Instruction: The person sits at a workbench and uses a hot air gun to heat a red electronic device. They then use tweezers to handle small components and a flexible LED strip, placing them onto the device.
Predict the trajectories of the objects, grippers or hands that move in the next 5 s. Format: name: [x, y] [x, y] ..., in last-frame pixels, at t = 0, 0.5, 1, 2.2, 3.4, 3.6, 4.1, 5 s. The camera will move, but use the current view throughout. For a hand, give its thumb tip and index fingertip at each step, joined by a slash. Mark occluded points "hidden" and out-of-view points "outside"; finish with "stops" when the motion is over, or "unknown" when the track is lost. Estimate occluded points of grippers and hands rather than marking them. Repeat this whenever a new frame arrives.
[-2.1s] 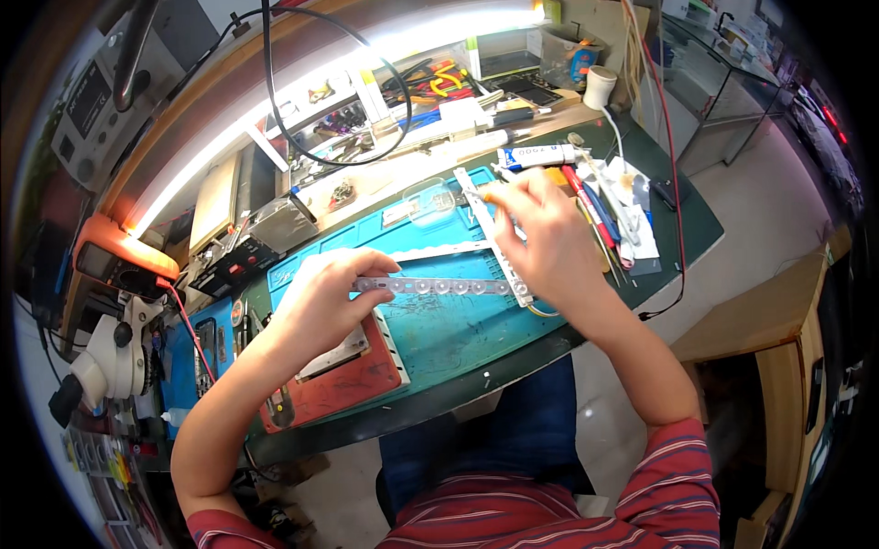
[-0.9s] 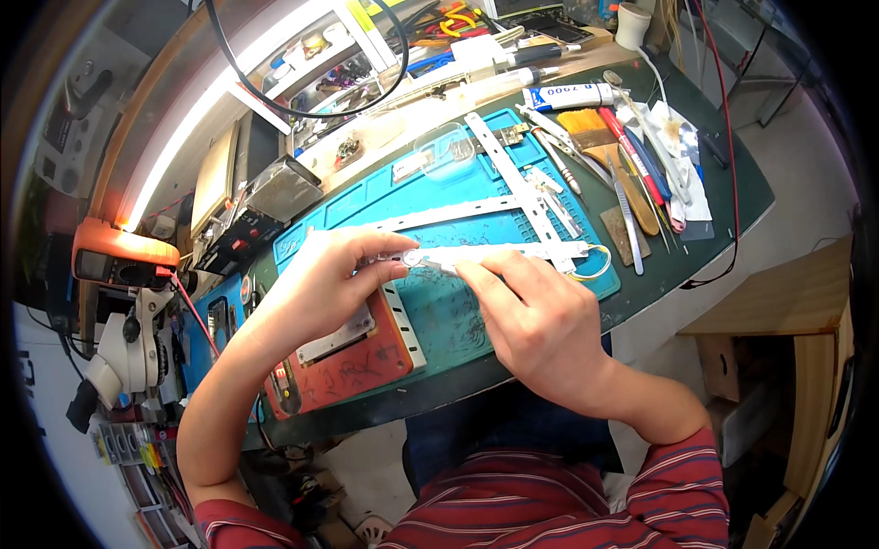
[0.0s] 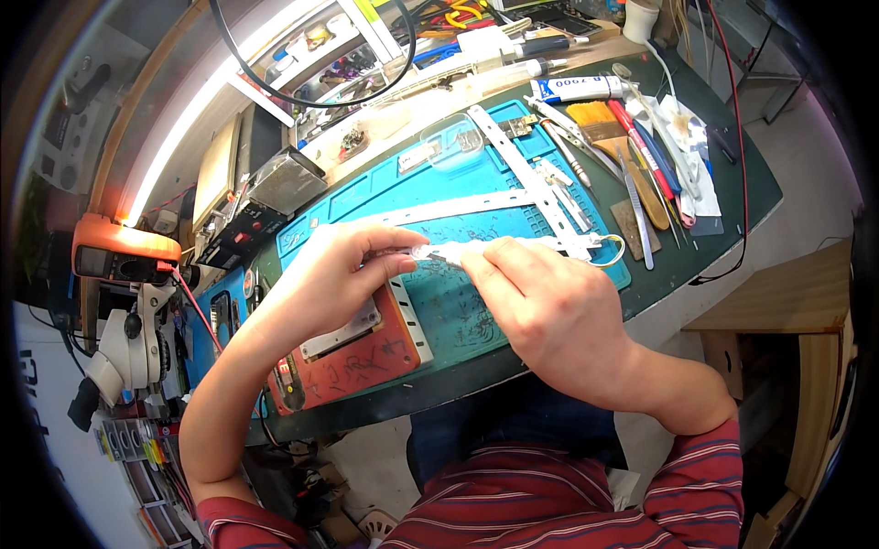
white LED strip with round lenses: [474, 248] [486, 249] [477, 244] [489, 245] [490, 245] [489, 244] [494, 249] [499, 245]
yellow-handled craft knife: [457, 264] [462, 262] [560, 163] [573, 171] stops
white and blue glue tube: [581, 88] [581, 88] [581, 88] [581, 88] [581, 88] [581, 90] [563, 26] hidden
crumpled white tissue: [684, 154] [684, 154] [684, 154] [684, 154] [693, 159] [696, 155] [706, 143] [706, 143]
left hand: [409, 265]/[418, 244] [403, 267]/[409, 247] [410, 264]/[415, 240] [420, 266]/[424, 245] [424, 264]/[427, 244] stops
right hand: [505, 296]/[486, 260] [511, 296]/[499, 260] [593, 184]/[594, 164] [670, 184]/[671, 176] [657, 94]/[654, 89] [646, 103]/[643, 97] [600, 43]/[595, 28] [613, 94]/[629, 94]

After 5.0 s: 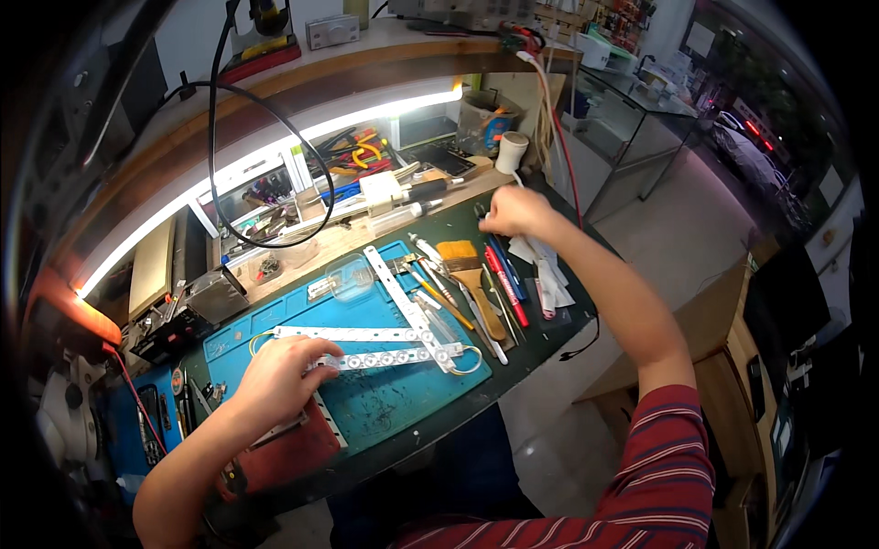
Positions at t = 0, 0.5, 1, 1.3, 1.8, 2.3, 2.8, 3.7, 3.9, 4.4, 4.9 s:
slim metal pry tool: hidden hidden [465, 369] [408, 428] [403, 423] [392, 433] [387, 426] [402, 419] [405, 411] [399, 425] [397, 418]
right hand: [477, 224]/[491, 221] [494, 247]/[504, 247] [413, 380]/[403, 362] [375, 411]/[360, 391] [369, 409]/[356, 386] [366, 412]/[351, 387] [362, 407]/[351, 388] [371, 401]/[357, 381] [376, 398]/[364, 377] [371, 403]/[356, 384] [375, 400]/[357, 382]

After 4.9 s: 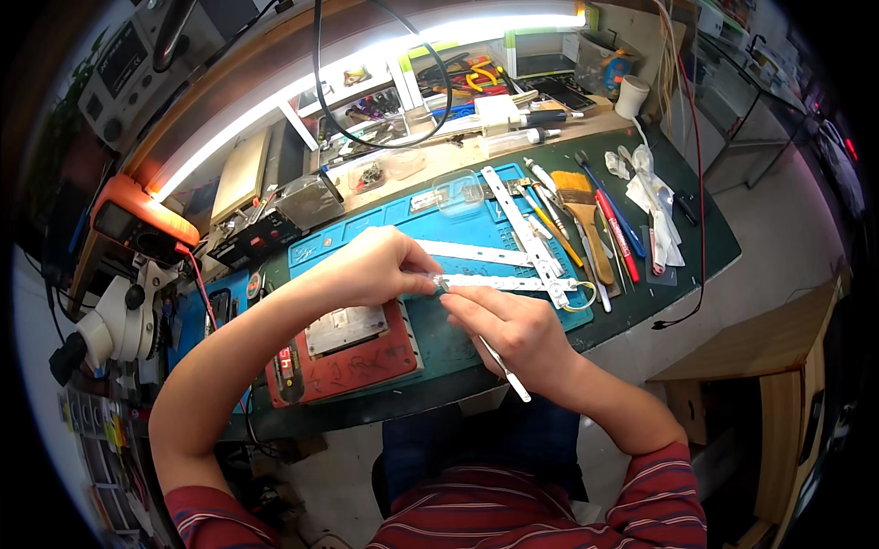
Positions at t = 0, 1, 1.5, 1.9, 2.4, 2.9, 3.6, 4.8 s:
white LED strip with round lenses: [492, 283] [463, 279] [465, 279] [462, 283] [462, 286] [464, 294] stops
slim metal pry tool: [488, 347] [507, 328] [496, 301] stops
small clear round LED lens: [439, 281] [436, 267] [435, 260] [376, 235] [367, 246] [358, 261] [351, 264] [364, 264]
left hand: [430, 291]/[432, 274] [429, 279]/[435, 272] [424, 261]/[429, 259] [374, 244]/[378, 234] [363, 255]/[367, 247] [348, 271]/[351, 263] [338, 273]/[344, 266] [359, 278]/[363, 266]
right hand: [468, 324]/[453, 299] [486, 300]/[477, 275] [477, 295]/[473, 274] [480, 298]/[473, 276] [483, 301]/[475, 279] [499, 310]/[477, 286] stops

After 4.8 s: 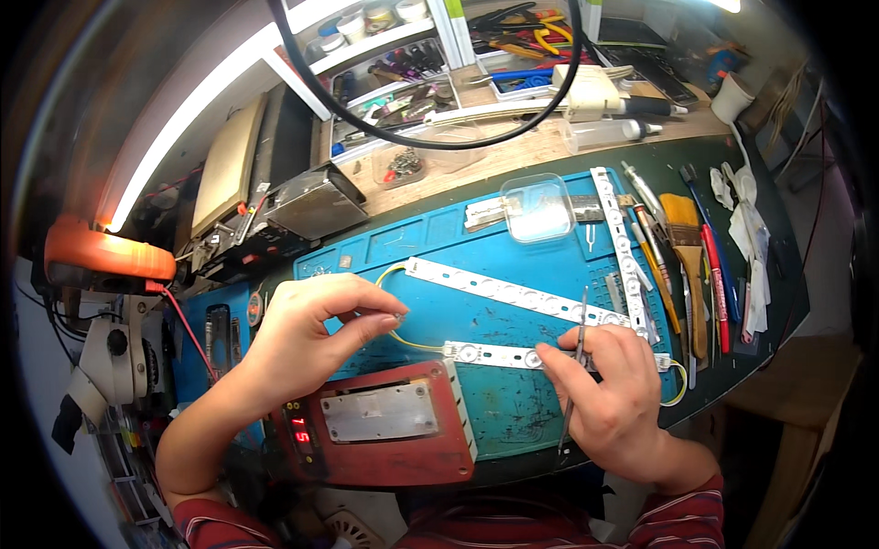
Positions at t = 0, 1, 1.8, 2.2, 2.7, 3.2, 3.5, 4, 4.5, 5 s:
white LED strip with round lenses: [536, 358] [558, 359] [558, 359] [558, 359] [556, 343] [506, 362] [477, 384] [461, 392] [459, 391] [468, 394]
white LED strip with a free end: [625, 261] [625, 261] [633, 286] [634, 270] [603, 271] stops
slim metal pry tool: [575, 368] [679, 394] [668, 390] [657, 362] [594, 344] [562, 366] [540, 377] [532, 381] [533, 381] [530, 371]
small clear round LED lens: [398, 317] [435, 320] stops
left hand: [391, 326]/[397, 309] [375, 302]/[387, 290] [415, 346]/[446, 312] [377, 389]/[399, 350] [311, 413]/[315, 381] [375, 366]/[375, 321] [372, 367]/[385, 336] [370, 369]/[381, 347] [361, 362]/[371, 339] [356, 340]/[370, 328]
right hand: [573, 380]/[552, 350] [642, 398]/[648, 369] [640, 389]/[664, 351] [643, 351]/[660, 323] [587, 343]/[578, 329] [557, 367]/[531, 343] [536, 387]/[508, 365] [526, 397]/[497, 373] [522, 387]/[497, 369] [507, 404]/[500, 375]

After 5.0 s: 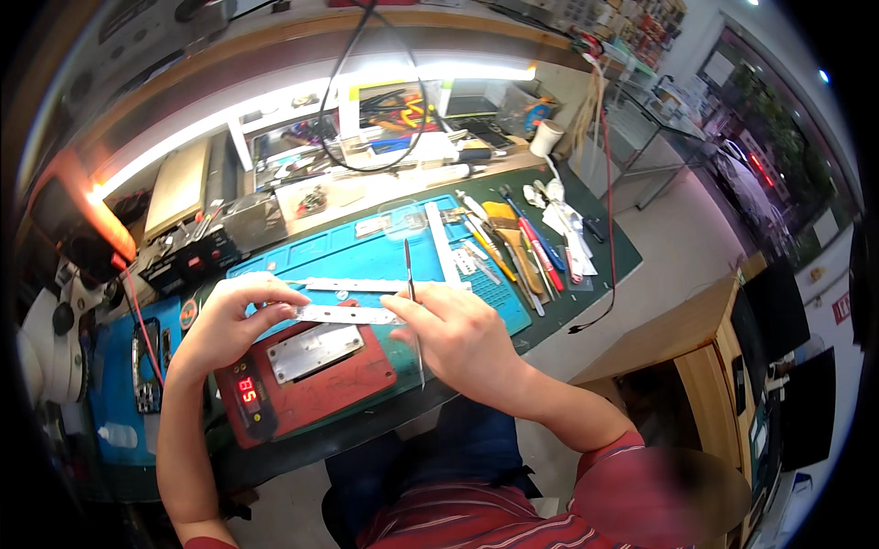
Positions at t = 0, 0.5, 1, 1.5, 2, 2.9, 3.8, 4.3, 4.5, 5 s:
white LED strip with round lenses: [378, 316] [383, 313] [383, 310] [379, 313] [378, 291] [392, 304] stops
slim metal pry tool: [413, 309] [500, 296] [500, 296] [500, 296] hidden hidden hidden hidden hidden hidden
metal tweezers with yellow end: hidden hidden hidden hidden hidden hidden [415, 247] [411, 222] [416, 212] [471, 161]
small black flex-cable component: hidden hidden hidden hidden hidden [228, 333] [243, 324] [248, 308] stops
left hand: [288, 314]/[298, 305] [281, 315]/[293, 304] [284, 305]/[292, 299] [297, 304]/[306, 294] [303, 286]/[313, 277] [146, 256]/[182, 270] [247, 337]/[245, 322] [237, 317]/[238, 303] [226, 309]/[227, 297] [189, 289]/[190, 260]
right hand: [404, 332]/[395, 302] [519, 263]/[512, 248] [546, 271]/[555, 270] [584, 267]/[586, 257] [451, 298]/[441, 273] [367, 237]/[370, 214] [378, 246]/[375, 231] [382, 229]/[387, 208] [381, 221]/[389, 210] [450, 157]/[443, 180]

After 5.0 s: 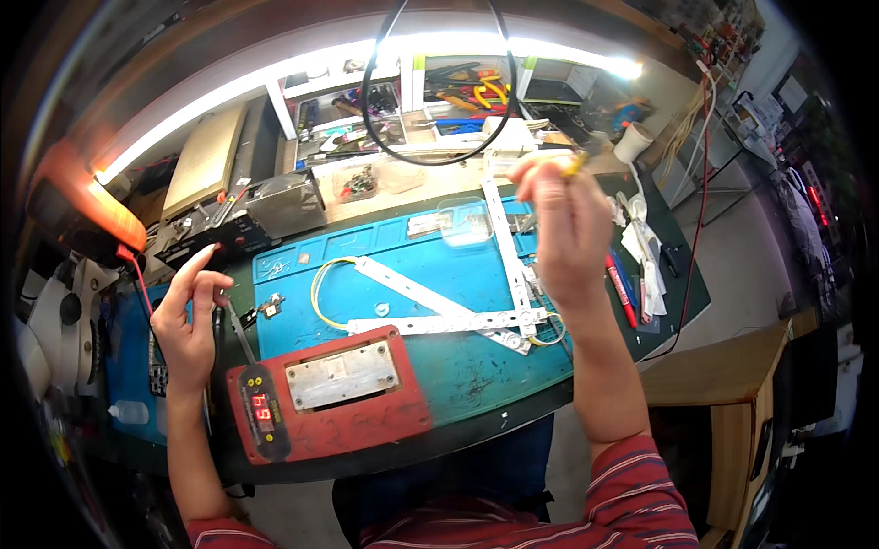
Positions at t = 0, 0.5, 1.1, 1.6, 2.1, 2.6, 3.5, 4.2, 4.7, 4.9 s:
metal tweezers with yellow end: [566, 170] [475, 208] [524, 184] [542, 159] [477, 243] [481, 239] [492, 234] [469, 237] [452, 286] [444, 309]
small clear plastic box: [464, 222] [449, 216] [426, 224] stops
left hand: [207, 278]/[210, 246] [216, 283]/[211, 247] [211, 279]/[210, 246] [199, 286]/[199, 250] [193, 277]/[192, 247] [170, 279]/[167, 252] [104, 298]/[104, 263] [117, 303]/[114, 273] [134, 260]/[139, 232] [156, 243]/[163, 221]
right hand: [541, 162]/[526, 186] [477, 227]/[478, 225] [521, 188]/[524, 192] [540, 153]/[525, 173] [451, 237]/[472, 256] [451, 244]/[469, 251] [460, 238]/[473, 257] [437, 251]/[459, 262] [476, 343]/[468, 318] [478, 369]/[463, 339]

